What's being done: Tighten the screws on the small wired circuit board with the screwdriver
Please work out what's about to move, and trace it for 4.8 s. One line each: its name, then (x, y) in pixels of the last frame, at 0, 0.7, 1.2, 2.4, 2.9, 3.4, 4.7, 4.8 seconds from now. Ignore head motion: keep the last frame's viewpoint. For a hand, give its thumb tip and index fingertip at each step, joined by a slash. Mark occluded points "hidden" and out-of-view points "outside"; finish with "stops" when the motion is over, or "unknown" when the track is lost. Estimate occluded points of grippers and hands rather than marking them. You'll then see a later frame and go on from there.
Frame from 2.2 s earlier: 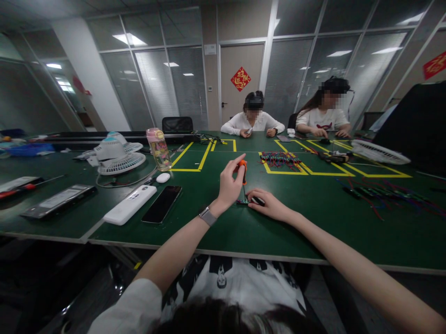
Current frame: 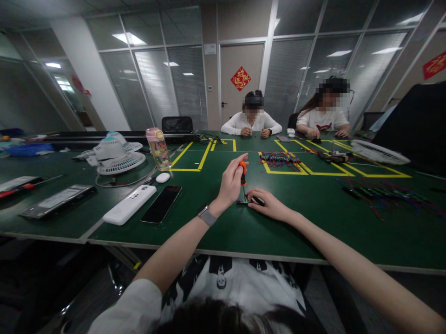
left hand: (242, 166)/(249, 155) (251, 171)/(250, 158) (247, 169)/(249, 156) (250, 171)/(251, 158) (245, 169)/(250, 157) stops

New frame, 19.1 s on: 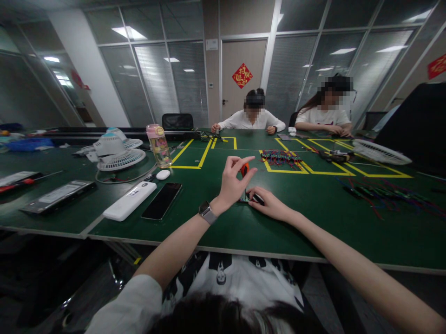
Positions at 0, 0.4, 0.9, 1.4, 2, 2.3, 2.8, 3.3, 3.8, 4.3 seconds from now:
left hand: (254, 168)/(254, 158) (254, 169)/(253, 158) (251, 167)/(250, 155) (252, 168)/(254, 157) (249, 167)/(252, 155) (248, 166)/(253, 155) (255, 170)/(257, 160) (251, 168)/(253, 155) (245, 165)/(251, 156) (243, 165)/(249, 153)

